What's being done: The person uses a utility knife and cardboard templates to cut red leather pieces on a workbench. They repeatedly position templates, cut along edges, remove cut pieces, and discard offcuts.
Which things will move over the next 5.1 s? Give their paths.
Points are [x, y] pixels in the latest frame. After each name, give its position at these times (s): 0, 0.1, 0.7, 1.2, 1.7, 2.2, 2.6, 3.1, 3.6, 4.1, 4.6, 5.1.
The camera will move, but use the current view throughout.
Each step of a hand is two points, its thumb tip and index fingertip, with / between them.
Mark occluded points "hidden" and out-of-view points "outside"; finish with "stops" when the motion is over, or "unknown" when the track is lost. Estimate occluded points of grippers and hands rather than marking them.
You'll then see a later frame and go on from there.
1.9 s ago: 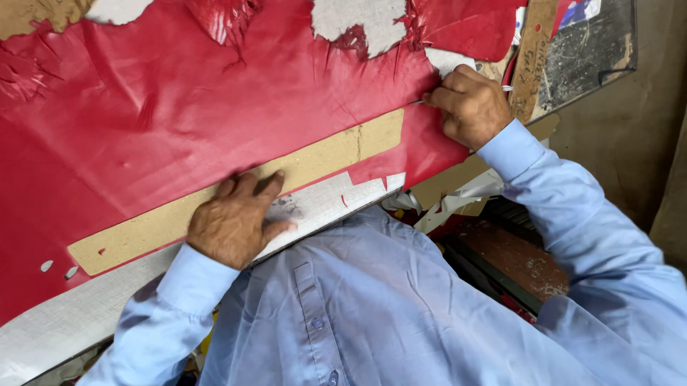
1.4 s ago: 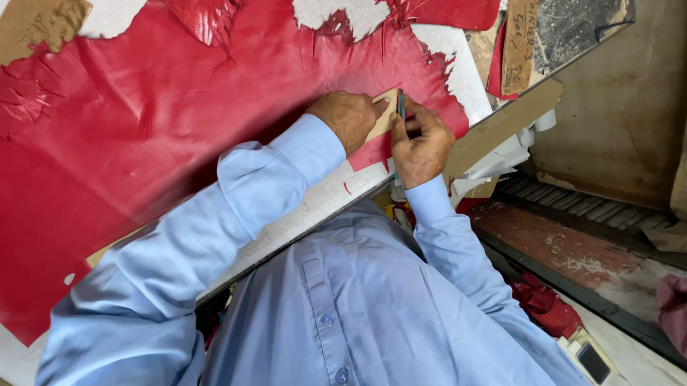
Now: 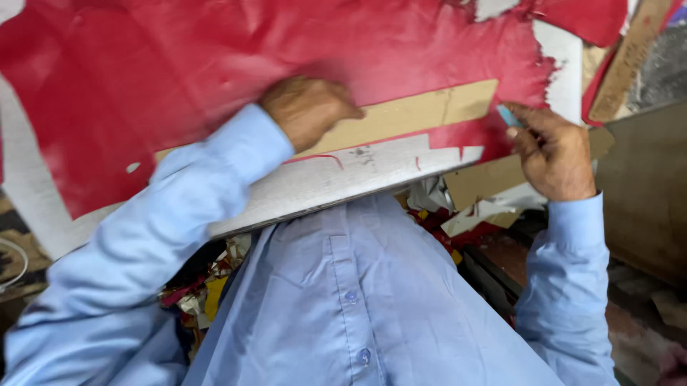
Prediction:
long cardboard strip template: [343, 131] [320, 132] [358, 123] [346, 128] [379, 134] [344, 150] [309, 148] [316, 182] [334, 184] stops
teal utility knife: [509, 117] [429, 139] [198, 171] [297, 163] [394, 155] [488, 148] [525, 136] [468, 99] [461, 106] [589, 94] [539, 140] [532, 151]
red leather strip: hidden hidden hidden hidden hidden hidden hidden [294, 145] [294, 145] [353, 140] [368, 126] [352, 114]
left hand: [329, 118]/[356, 117] [248, 134]/[281, 127] [257, 138]/[280, 125] [199, 150]/[282, 131] [332, 124]/[393, 117] [352, 134]/[372, 136] [299, 146]/[333, 110] [331, 212]/[327, 164] [335, 176]/[314, 121] [307, 154]/[311, 116] [194, 158]/[202, 134] [186, 123]/[201, 100]
right hand: [511, 133]/[508, 107] [433, 149]/[423, 130] [218, 167]/[197, 164] [263, 172]/[237, 162] [365, 171]/[342, 157] [472, 168]/[451, 145] [508, 149]/[486, 136] [446, 122]/[463, 94] [443, 124]/[453, 104] [517, 96]/[524, 97] [584, 86]/[574, 93] [555, 103]/[548, 94]

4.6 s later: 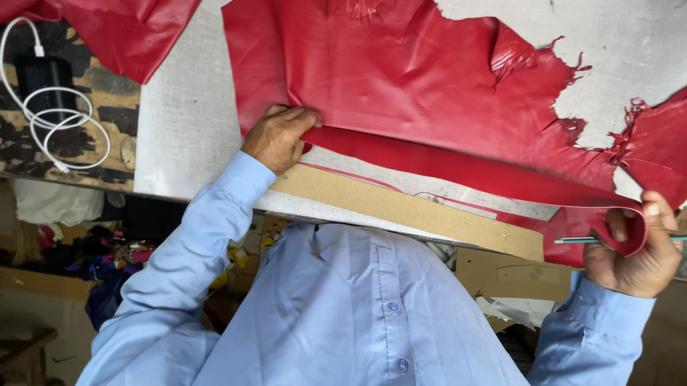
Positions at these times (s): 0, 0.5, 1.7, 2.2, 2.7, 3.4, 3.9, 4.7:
long cardboard strip template: [403, 208] [403, 208] [409, 202] [378, 220] hidden hidden hidden outside
teal utility knife: [601, 239] [622, 254] [534, 255] [527, 239] outside [629, 184] [634, 202] [646, 109]
large ragged red leather hide: [408, 86] [408, 86] [408, 86] [408, 86] [408, 86] [421, 93] [393, 122] [402, 127]
red leather strip: [467, 172] [451, 157] [382, 213] [376, 202] outside outside stops
left hand: [299, 138]/[319, 122] [315, 108]/[340, 96] [271, 184]/[262, 173] [256, 186]/[261, 168] outside [257, 91]/[242, 86] [227, 127]/[209, 123] [226, 132]/[217, 137]
right hand: [656, 209]/[645, 211] [622, 214]/[617, 205] [479, 249]/[493, 235] [480, 239]/[475, 215] outside [590, 176]/[612, 188] [603, 201]/[635, 207] [501, 91]/[561, 50]

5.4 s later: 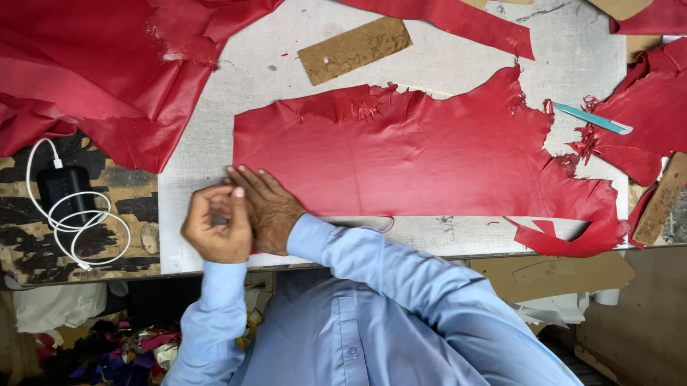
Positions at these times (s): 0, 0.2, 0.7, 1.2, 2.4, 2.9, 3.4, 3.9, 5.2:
long cardboard strip template: outside outside outside outside [479, 92] [499, 222] [387, 198] [396, 196] [382, 189]
large ragged red leather hide: [403, 161] [396, 145] [398, 155] [395, 152] [395, 144] stops
thin red leather trimming: [386, 223] [401, 224] [428, 227] [501, 301] hidden hidden hidden hidden hidden
left hand: [238, 187]/[230, 188] [346, 213]/[335, 184] [413, 211]/[429, 182] [420, 227]/[429, 183] [308, 225]/[263, 180] [310, 221]/[275, 170] [278, 221]/[270, 183] [261, 214]/[260, 189] [256, 204]/[257, 182]
right hand: [241, 230]/[230, 179] [356, 208]/[389, 155] [435, 237]/[438, 232] [509, 302]/[501, 297] [505, 107]/[504, 86] [570, 236]/[566, 225] [459, 185]/[455, 172] [495, 213]/[509, 195] [524, 226]/[529, 224]

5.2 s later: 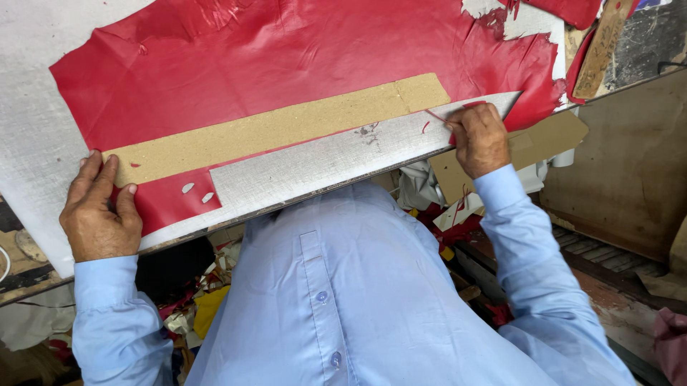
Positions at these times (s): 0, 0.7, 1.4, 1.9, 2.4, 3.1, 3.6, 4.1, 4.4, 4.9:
long cardboard strip template: [279, 128] [270, 135] [257, 157] [252, 151] [279, 127] [269, 147] [261, 149] [266, 145] [261, 142] [272, 143]
left hand: [129, 192]/[114, 166] [122, 196]/[110, 182] [114, 210]/[114, 196] [109, 207]/[110, 196] [276, 204]/[247, 166] [171, 191]/[146, 165] [157, 205]/[144, 185] [161, 197]/[148, 176] [155, 197]/[142, 179] [164, 194]/[154, 179]
right hand: [455, 124]/[458, 121] [422, 111]/[426, 96] [420, 123]/[430, 103] [427, 125]/[433, 101] [423, 119]/[431, 99] [425, 120]/[434, 102] [431, 118]/[434, 95] [430, 115]/[435, 101] [418, 114]/[425, 98] [432, 111]/[437, 98]

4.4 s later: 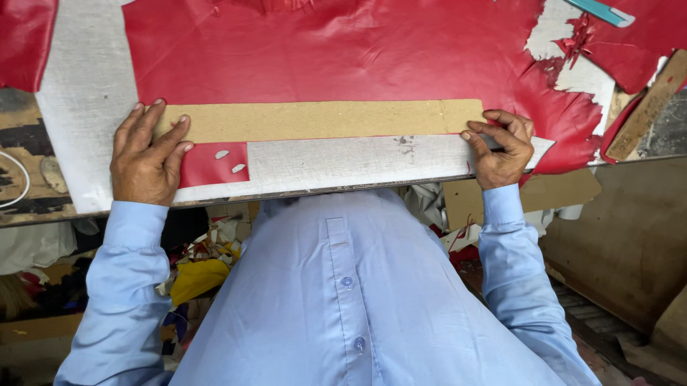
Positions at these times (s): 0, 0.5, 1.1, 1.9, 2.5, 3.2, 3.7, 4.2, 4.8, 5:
long cardboard strip template: [322, 119] [328, 124] [294, 155] [245, 178] [239, 170] [276, 147] [268, 151] [277, 142] [282, 142] [278, 138]
teal utility knife: [599, 10] [599, 10] [564, 22] [44, 165] [32, 100] [161, 147] [277, 140] [368, 118] [505, 120] [523, 120]
left hand: [194, 145]/[189, 124] [205, 144]/[200, 127] [228, 163]/[201, 146] [218, 179]/[193, 160] [221, 176]/[189, 160] [231, 173]/[196, 158] [242, 171]/[191, 153] [321, 162]/[325, 142] [345, 160]/[350, 138] [360, 153]/[356, 137]
right hand: [462, 136]/[474, 123] [477, 137]/[486, 125] [553, 44]/[544, 28] [137, 153]/[119, 170] [138, 118]/[114, 130] [166, 136]/[147, 134] [289, 132]/[283, 133] [356, 124]/[344, 116] [474, 133]/[457, 119] [490, 133]/[473, 118]

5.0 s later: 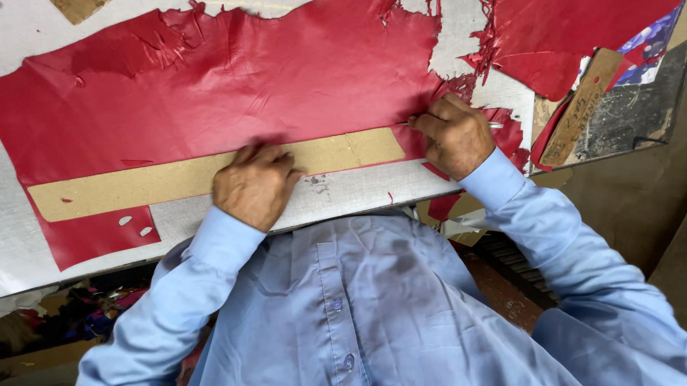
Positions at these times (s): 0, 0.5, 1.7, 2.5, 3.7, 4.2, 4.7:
long cardboard strip template: [209, 175] [216, 173] [290, 154] [277, 150] [238, 173] [254, 210] [253, 215]
teal utility knife: [451, 124] [398, 137] [181, 209] [224, 187] [470, 161] [418, 141] [401, 214]
left hand: [302, 175]/[296, 159] [358, 155]/[380, 133] [152, 177]/[151, 169] [132, 174]/[195, 163] [220, 156]/[270, 155] [267, 228]/[284, 194] [263, 202]/[260, 153]
right hand: [433, 135]/[413, 123] [396, 143]/[397, 126] [212, 209]/[179, 206] [217, 194]/[186, 189] [453, 167]/[433, 154] [398, 165]/[404, 135] [392, 225]/[386, 213]

